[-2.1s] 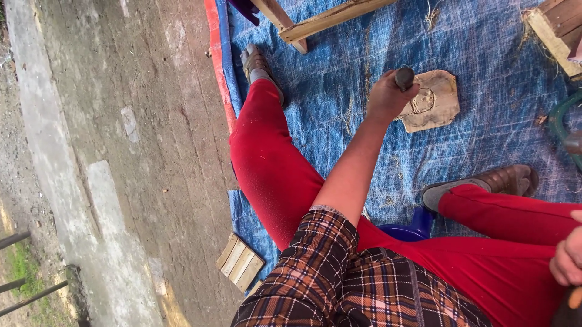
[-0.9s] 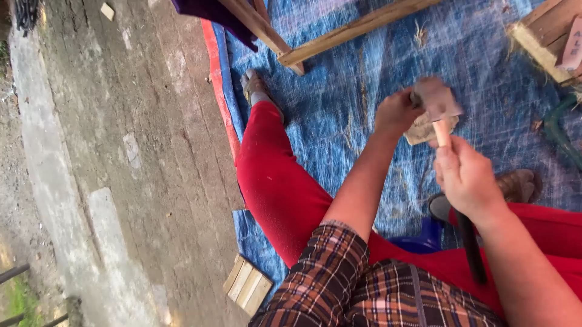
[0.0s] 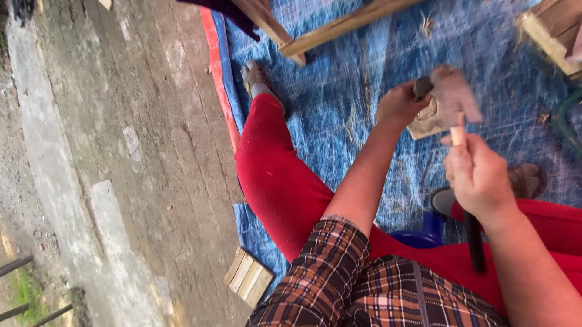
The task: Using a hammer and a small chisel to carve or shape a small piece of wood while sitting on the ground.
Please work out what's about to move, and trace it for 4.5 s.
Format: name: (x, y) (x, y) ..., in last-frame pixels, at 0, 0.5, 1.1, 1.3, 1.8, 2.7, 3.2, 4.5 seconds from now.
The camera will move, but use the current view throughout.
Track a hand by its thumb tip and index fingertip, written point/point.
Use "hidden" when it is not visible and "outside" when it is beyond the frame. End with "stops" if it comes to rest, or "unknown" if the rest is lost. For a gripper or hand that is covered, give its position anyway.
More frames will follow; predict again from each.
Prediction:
claw hammer with black grip: (458, 136) (466, 135) (457, 131) (458, 132) (497, 135) (455, 131) (449, 127) (473, 138)
right hand: (456, 149)/(446, 142) (460, 153)/(446, 142) (455, 150)/(444, 146) (454, 145)/(442, 143) (491, 151)/(472, 164) (455, 148)/(442, 144) (450, 144)/(439, 144) (461, 160)/(448, 150)

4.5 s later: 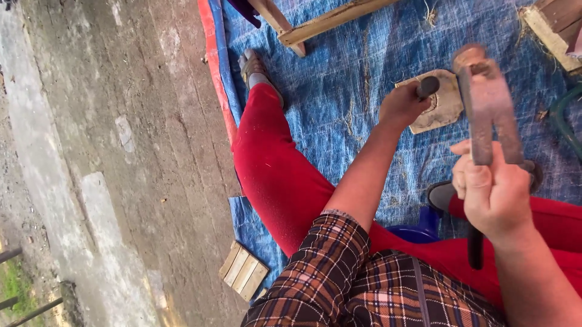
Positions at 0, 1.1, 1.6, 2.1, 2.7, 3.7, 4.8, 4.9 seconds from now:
claw hammer with black grip: (482, 136) (449, 132) (457, 135) (455, 129) (474, 127) (509, 148) (480, 135) (492, 140)
dark metal chisel: (426, 88) (421, 91) (424, 98) (422, 92) (419, 89) stops
right hand: (468, 158)/(455, 148) (449, 146)/(440, 154) (459, 145)/(445, 152) (453, 145)/(441, 150) (471, 137)/(458, 141) (503, 167)/(481, 178) (472, 157)/(459, 149) (471, 162)/(459, 151)

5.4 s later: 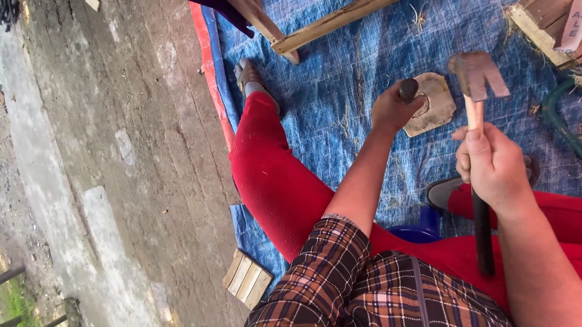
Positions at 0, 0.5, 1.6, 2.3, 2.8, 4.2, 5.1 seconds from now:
claw hammer with black grip: (476, 123) (461, 135) (479, 131) (473, 133) (455, 128) hidden hidden
dark metal chisel: (407, 90) (416, 84) (422, 90) (424, 91) (426, 94) (389, 79) (441, 72)
left hand: (422, 100)/(411, 87) (433, 91)/(419, 78) (432, 100)/(424, 86) (431, 105)/(426, 89) (431, 108)/(429, 96) (411, 92)/(403, 88) (425, 95)/(435, 79)
right hand: (472, 132)/(457, 139) (461, 155)/(446, 153) (479, 146)/(464, 157) (470, 153)/(457, 177) (455, 139)/(440, 147) unknown

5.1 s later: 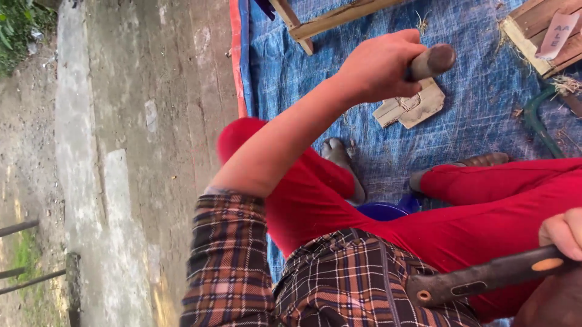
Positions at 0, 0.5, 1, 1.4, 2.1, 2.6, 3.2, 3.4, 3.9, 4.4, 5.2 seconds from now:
claw hammer with black grip: hidden hidden (534, 209) (518, 150) (493, 145) (493, 143) (493, 138) (508, 137) (484, 136) (478, 135) (450, 147)
dark metal chisel: (427, 64) (421, 77) (424, 83) (409, 81) (422, 84) (423, 88) (435, 93) (441, 95) (441, 98) (440, 95) (405, 91)
left hand: (413, 87)/(421, 71) (429, 97)/(417, 85) (425, 98)/(426, 80) (423, 98)/(421, 78) (428, 100)/(427, 83) (428, 104)/(430, 82) (434, 108)/(440, 92) (439, 108)/(444, 92) (435, 110)/(444, 95) (435, 108)/(443, 92) (415, 109)/(417, 89)

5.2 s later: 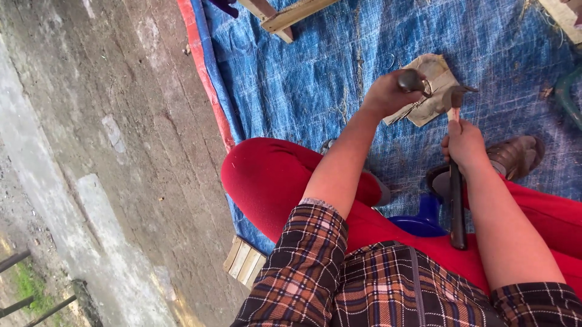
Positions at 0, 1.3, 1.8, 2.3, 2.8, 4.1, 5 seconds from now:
claw hammer with black grip: (455, 141) (454, 122) (457, 121) (506, 107) (496, 138) (454, 137) (459, 155)
dark metal chisel: (410, 82) (422, 101) (430, 98) (435, 92) (437, 93) (421, 70) (454, 143)
left hand: (420, 100)/(423, 79) (428, 111)/(431, 91) (435, 104)/(432, 90) (441, 101)/(431, 83) (440, 100)/(437, 86) (431, 85)/(422, 76) (454, 134)/(455, 120)
right hand: (453, 122)/(446, 128) (457, 99)/(448, 100) (459, 99)/(449, 99) (505, 110)/(492, 93) (495, 152)/(504, 116) (452, 113)/(449, 105) (454, 110)/(447, 105)

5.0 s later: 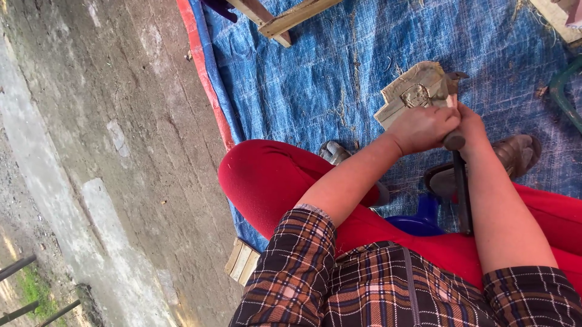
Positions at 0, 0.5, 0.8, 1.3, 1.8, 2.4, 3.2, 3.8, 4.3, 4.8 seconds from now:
claw hammer with black grip: (458, 153) (457, 134) (458, 133) (458, 132) (485, 109) (489, 128) (468, 117) (518, 123) stops
dark metal chisel: (452, 140) (404, 66) (422, 73) (430, 78) (435, 78) (441, 88) (439, 79) (433, 66) (430, 67) (439, 69)
left hand: (451, 131)/(452, 116) (420, 71)/(409, 66) (434, 82)/(425, 69) (441, 86)/(427, 72) (445, 90)/(431, 67) (445, 92)/(438, 75) (446, 91)/(433, 80) (440, 74)/(433, 66) (441, 76)/(428, 66) (447, 81)/(436, 70)
right hand: (451, 108)/(445, 103) (453, 104)/(446, 101) (455, 107)/(449, 100) (455, 103)/(448, 100) (484, 87)/(480, 70) (489, 139)/(501, 96) (468, 133)/(468, 120) (521, 115)/(512, 91) (515, 114)/(507, 94) (513, 133)/(508, 104)

